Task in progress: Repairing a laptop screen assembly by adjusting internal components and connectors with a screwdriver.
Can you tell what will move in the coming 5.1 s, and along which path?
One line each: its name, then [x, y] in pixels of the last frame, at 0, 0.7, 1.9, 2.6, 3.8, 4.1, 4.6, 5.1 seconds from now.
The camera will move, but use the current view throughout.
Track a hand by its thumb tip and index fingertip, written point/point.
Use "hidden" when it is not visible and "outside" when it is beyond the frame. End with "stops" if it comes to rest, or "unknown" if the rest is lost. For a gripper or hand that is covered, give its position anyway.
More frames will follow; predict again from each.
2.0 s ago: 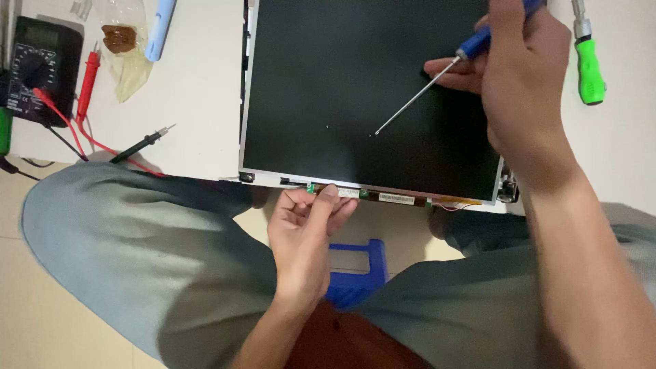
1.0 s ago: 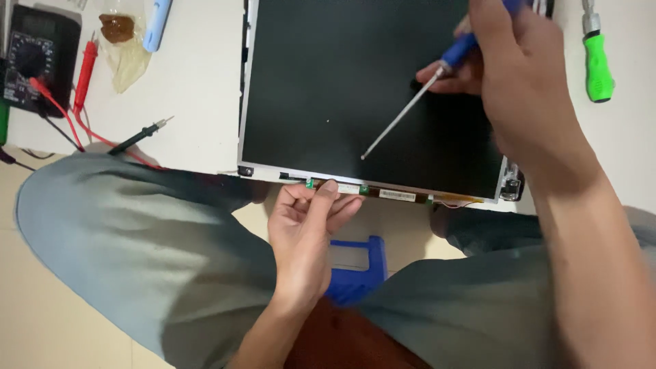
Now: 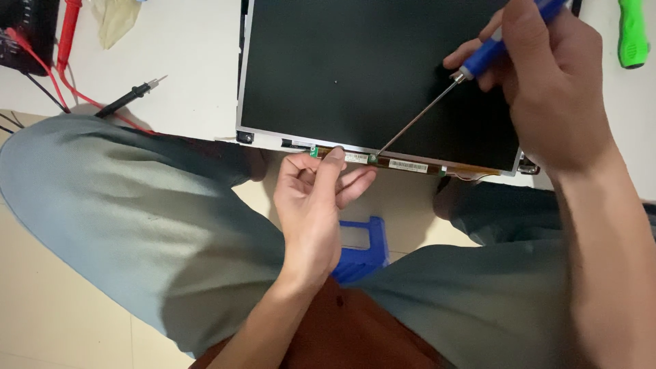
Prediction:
blue-handled screwdriver: [473, 67] [470, 66] [469, 65] [476, 68] [474, 64] [482, 60] [473, 55] [456, 52]
left hand: [335, 154]/[321, 171] [359, 154]/[361, 166] [358, 155]/[360, 169] [363, 159]/[360, 169] stops
right hand: [510, 11]/[482, 41] [506, 9]/[478, 41] [504, 5]/[477, 44] [513, 16]/[483, 40] [513, 1]/[484, 46] outside/[493, 46] outside/[489, 59] outside/[469, 34]

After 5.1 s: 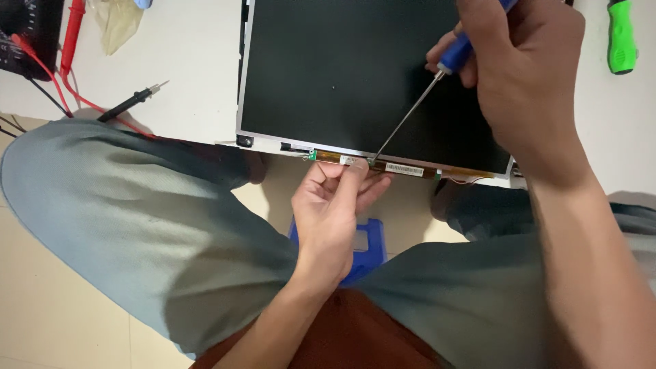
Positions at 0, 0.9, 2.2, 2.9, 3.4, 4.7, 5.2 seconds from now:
blue-handled screwdriver: [450, 62] [443, 55] [439, 56] [448, 54] [443, 57] [511, 126] [510, 124]
right hand: outside/[462, 45] outside/[459, 11] outside/[453, 8] outside/[465, 20] outside/[458, 8] [536, 107]/[546, 108] [539, 100]/[549, 97]

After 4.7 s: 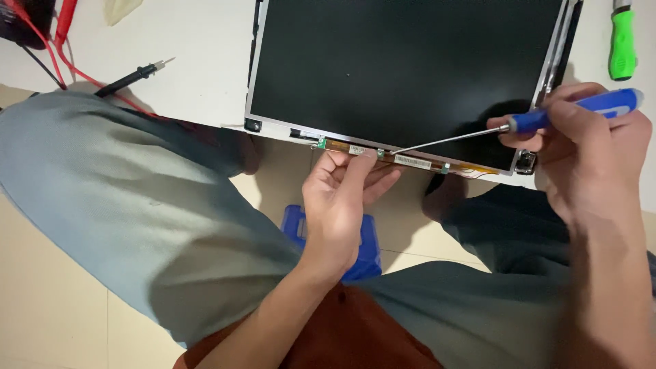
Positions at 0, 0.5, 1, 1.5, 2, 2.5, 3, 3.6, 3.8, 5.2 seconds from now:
blue-handled screwdriver: [521, 123] [519, 120] [505, 122] [504, 120] [503, 110] [504, 109] [505, 111] [513, 118] [515, 120] [515, 124]
right hand: [546, 105]/[556, 107] [550, 98]/[558, 96] [533, 100]/[539, 102] [528, 97]/[531, 103] [527, 81]/[523, 103] [528, 76]/[520, 104] [532, 78]/[534, 93] [538, 90]/[549, 89] [538, 95]/[548, 92] [533, 109]/[542, 95]

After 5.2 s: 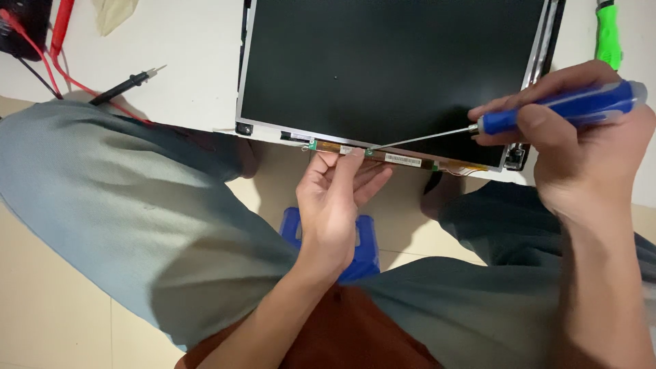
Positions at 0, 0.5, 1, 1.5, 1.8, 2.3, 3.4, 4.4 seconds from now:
blue-handled screwdriver: [498, 122] [499, 123] [500, 125] [503, 125] [502, 125] [507, 127] [519, 125] [522, 125]
right hand: [515, 106]/[524, 92] [515, 109]/[526, 92] [516, 113]/[529, 91] [521, 109]/[530, 96] [519, 114]/[529, 93] [527, 115]/[537, 95] [540, 123]/[551, 87] [546, 121]/[556, 87]

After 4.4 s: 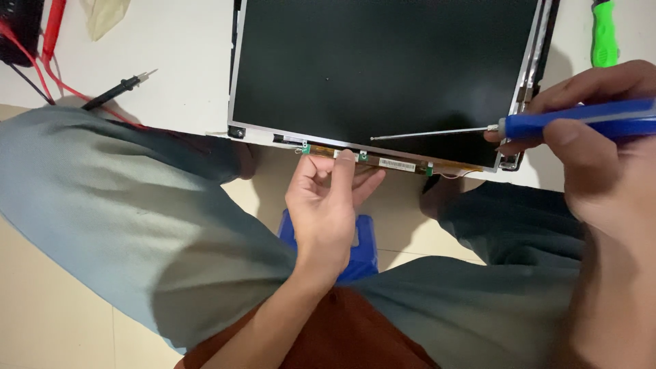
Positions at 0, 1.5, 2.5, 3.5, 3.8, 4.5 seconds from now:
blue-handled screwdriver: [518, 126] [500, 133] [494, 136] [492, 138] [493, 139] [516, 145]
right hand: [542, 122]/[551, 87] [514, 129]/[526, 105] [504, 142]/[515, 108] [503, 144]/[518, 108] [506, 143]/[520, 109] [524, 163]/[547, 130]

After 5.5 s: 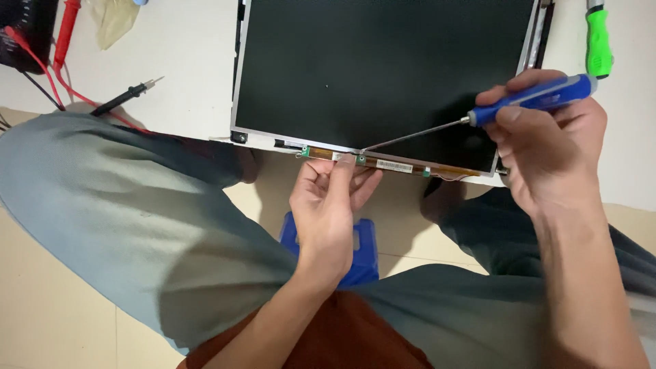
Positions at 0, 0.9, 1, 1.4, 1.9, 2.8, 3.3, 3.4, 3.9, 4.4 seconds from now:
blue-handled screwdriver: [484, 115] [479, 118] [480, 118] [479, 119] [479, 119] [482, 120] [481, 122] [481, 122] [469, 119] [451, 123]
left hand: [344, 157]/[342, 175] [346, 156]/[340, 174] [347, 156]/[342, 171] [357, 163]/[342, 170] [357, 162]/[340, 168] [358, 164]/[343, 170] [358, 165]/[343, 168] [359, 163]/[345, 167] [355, 164]/[339, 171] [350, 162]/[338, 171]
right hand: [497, 108]/[504, 88] [494, 115]/[501, 88] [493, 116]/[501, 89] [494, 115]/[504, 89] [495, 115]/[506, 92] [496, 115]/[506, 90] [497, 115]/[508, 92] [495, 113]/[507, 90] [469, 112]/[508, 63] [446, 134]/[472, 59]

